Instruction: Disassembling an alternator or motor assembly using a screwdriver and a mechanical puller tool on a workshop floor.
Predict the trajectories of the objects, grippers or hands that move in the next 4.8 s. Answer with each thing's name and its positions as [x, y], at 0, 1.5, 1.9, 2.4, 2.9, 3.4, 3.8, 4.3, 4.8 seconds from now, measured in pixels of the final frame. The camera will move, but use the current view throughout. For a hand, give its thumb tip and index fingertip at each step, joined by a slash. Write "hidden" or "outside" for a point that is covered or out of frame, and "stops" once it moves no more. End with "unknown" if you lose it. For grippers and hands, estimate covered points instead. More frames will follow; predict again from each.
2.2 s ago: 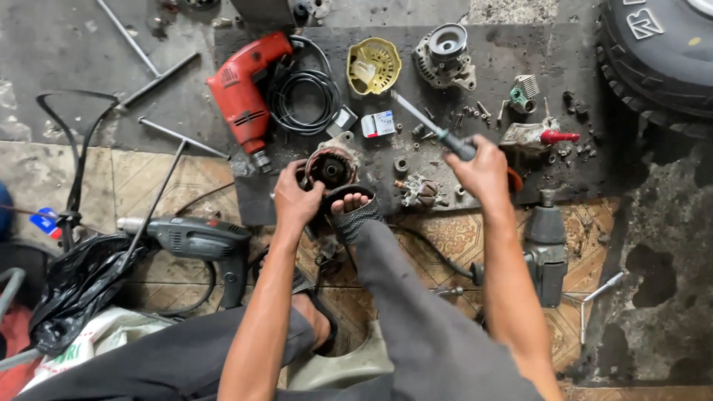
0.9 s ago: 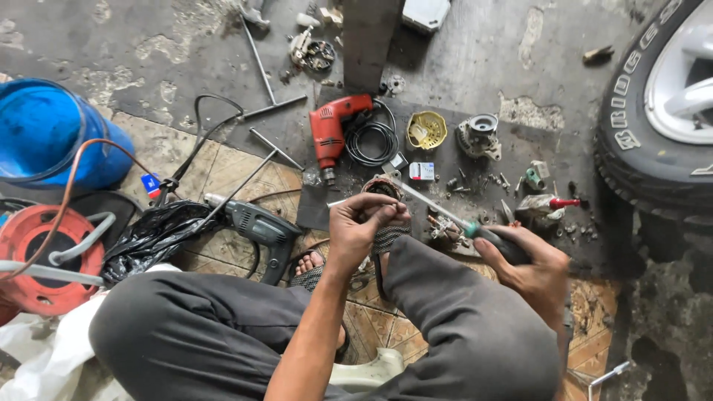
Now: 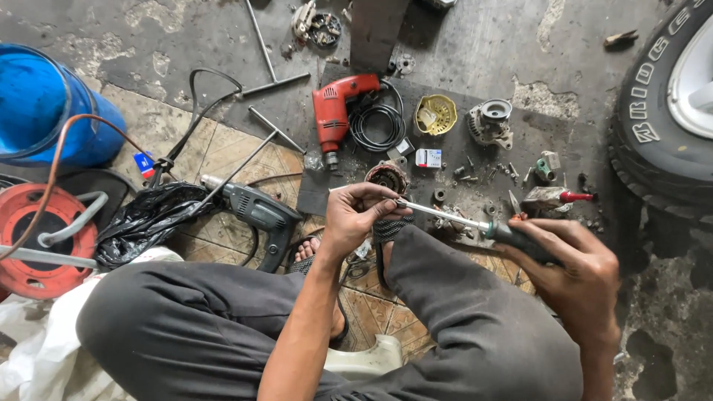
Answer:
screwdriver with green and black handle: [486, 227] [407, 165] [407, 166] [411, 163] [415, 167] [420, 170] [452, 176] [469, 196] [463, 196]
left hand: [396, 203]/[398, 197] [371, 188]/[381, 191] [371, 193]/[381, 190] [371, 188]/[376, 188] [372, 191]/[377, 188] [376, 195]/[376, 189] [380, 189]/[377, 186] [392, 164]/[393, 159] [392, 177]/[394, 165]
right hand: [497, 246]/[501, 235] [406, 169]/[420, 164] [406, 170]/[421, 165] [410, 167]/[422, 158] [416, 172]/[425, 163] [422, 176]/[431, 168] [460, 184]/[470, 173] [486, 201]/[494, 194] [476, 203]/[486, 192]

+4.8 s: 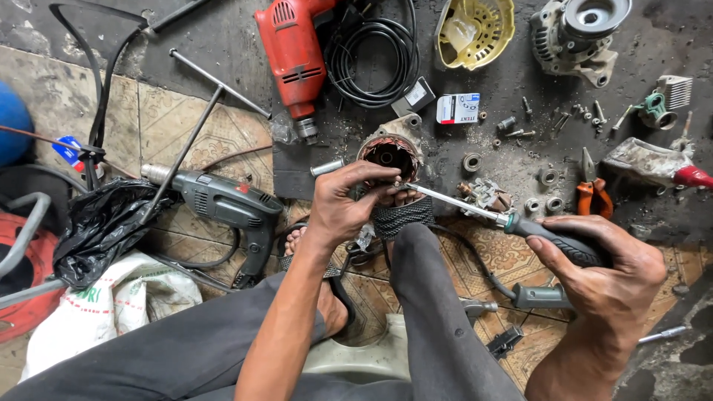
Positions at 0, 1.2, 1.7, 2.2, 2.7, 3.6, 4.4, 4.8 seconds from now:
screwdriver with green and black handle: [508, 222] [497, 223] [490, 219] [434, 183] [416, 177] [410, 172] [388, 200] [395, 202]
left hand: [393, 185]/[396, 172] [389, 195]/[396, 186] [401, 194]/[405, 176] [407, 180]/[414, 147] [386, 158]/[428, 141] [403, 197]/[400, 159] [411, 213]/[381, 176] [399, 206]/[382, 169]
right hand: [528, 238]/[550, 221] [516, 250]/[531, 232] [509, 246]/[519, 226] [428, 196]/[451, 175] [414, 182]/[428, 161] [410, 195]/[419, 166] [390, 241]/[393, 194] [391, 238]/[393, 189]

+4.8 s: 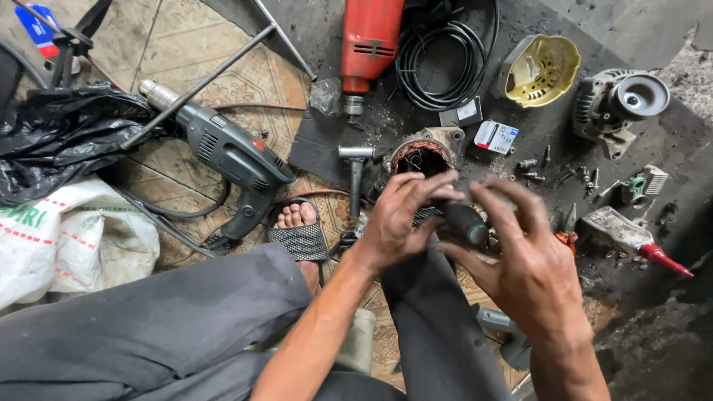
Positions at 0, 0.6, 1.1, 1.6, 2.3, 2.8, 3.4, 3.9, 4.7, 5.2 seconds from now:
screwdriver with green and black handle: [455, 212] [457, 215] [454, 217] [453, 214] [453, 210] [455, 215] [456, 214] [455, 217] [446, 205] [425, 204]
left hand: [446, 215]/[450, 176] [437, 216]/[455, 159] [453, 218]/[465, 167] [436, 218]/[476, 170] [416, 207]/[466, 169] [454, 235]/[471, 167] [435, 219]/[473, 172] [440, 216]/[479, 178] [443, 207]/[444, 152] [402, 209]/[401, 147]
right hand: [444, 246]/[465, 200] [437, 249]/[467, 205] [437, 247]/[464, 200] [449, 248]/[457, 205] [448, 252]/[467, 196] [440, 250]/[459, 200] [446, 255]/[466, 211] [440, 255]/[463, 209] [476, 236]/[442, 217] [449, 233]/[438, 215]

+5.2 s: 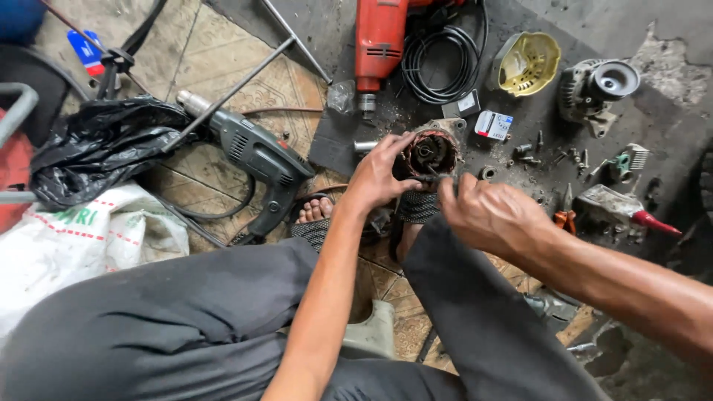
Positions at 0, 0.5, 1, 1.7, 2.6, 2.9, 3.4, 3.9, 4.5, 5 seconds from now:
screwdriver with green and black handle: [441, 178] [438, 184] [439, 176] [447, 180] [452, 176] [464, 166] [461, 162] [457, 149] [447, 157] [457, 177]
left hand: [418, 192]/[413, 137] [421, 198]/[413, 137] [434, 203]/[414, 132] [437, 199]/[412, 132] [439, 201]/[409, 134] [440, 200]/[410, 134] [441, 199]/[410, 135] [442, 197]/[410, 133] [441, 197]/[408, 135] [449, 188]/[405, 136]
right hand: [465, 201]/[454, 187] [458, 201]/[457, 190] [455, 195]/[455, 183] [459, 195]/[466, 188] [468, 191]/[474, 191] [478, 177]/[481, 175] [478, 170]/[478, 168] [477, 163]/[477, 155] [472, 160]/[474, 163] [483, 193]/[478, 188]

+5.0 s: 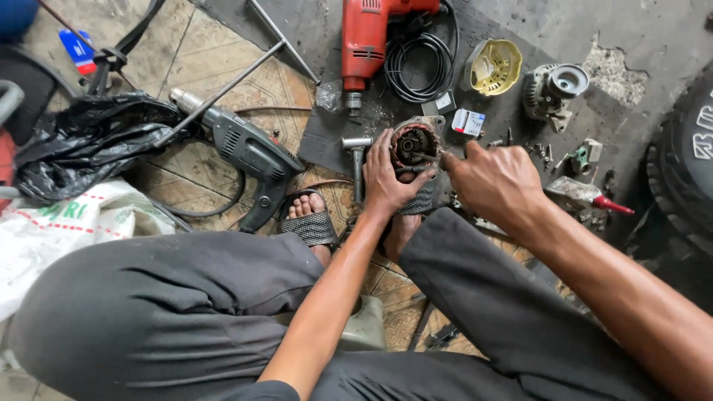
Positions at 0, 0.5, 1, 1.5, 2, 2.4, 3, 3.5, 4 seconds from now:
screwdriver with green and black handle: [440, 159] [437, 160] [434, 157] [424, 162] [425, 157] [424, 159] [589, 215] hidden hidden
left hand: [433, 176]/[390, 128] [434, 171]/[392, 128] [432, 168]/[392, 127] [428, 171]/[391, 128] [429, 168]/[392, 128] [431, 168]/[392, 130] [429, 174]/[390, 137] [385, 154]/[372, 141] [404, 193]/[395, 185]
right hand: [464, 172]/[460, 170] [458, 178]/[449, 167] [459, 173]/[447, 162] [452, 174]/[453, 173] [446, 175]/[446, 169] [444, 173]/[451, 170] [569, 229]/[597, 231] [497, 304]/[505, 298] [428, 295]/[431, 284]

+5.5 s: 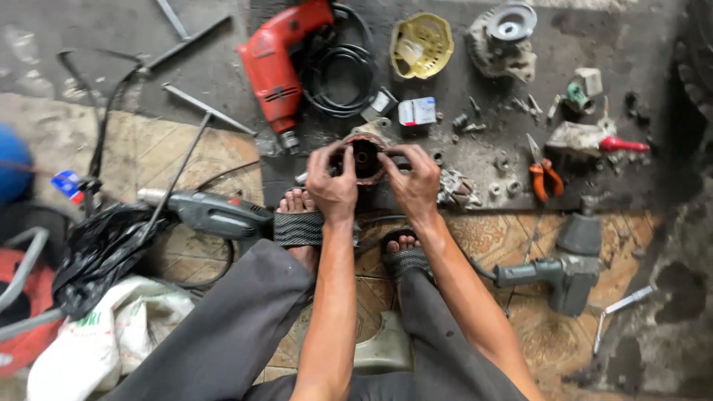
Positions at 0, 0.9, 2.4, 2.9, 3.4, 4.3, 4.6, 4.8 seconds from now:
left hand: [350, 146]/[343, 145] [357, 143]/[358, 138] [401, 180]/[343, 142] [391, 175]/[343, 143] stops
right hand: [380, 154]/[384, 152] [368, 142]/[368, 139] [467, 175]/[473, 165] [498, 193]/[503, 187] [508, 204]/[508, 192] [480, 213]/[476, 192] stops

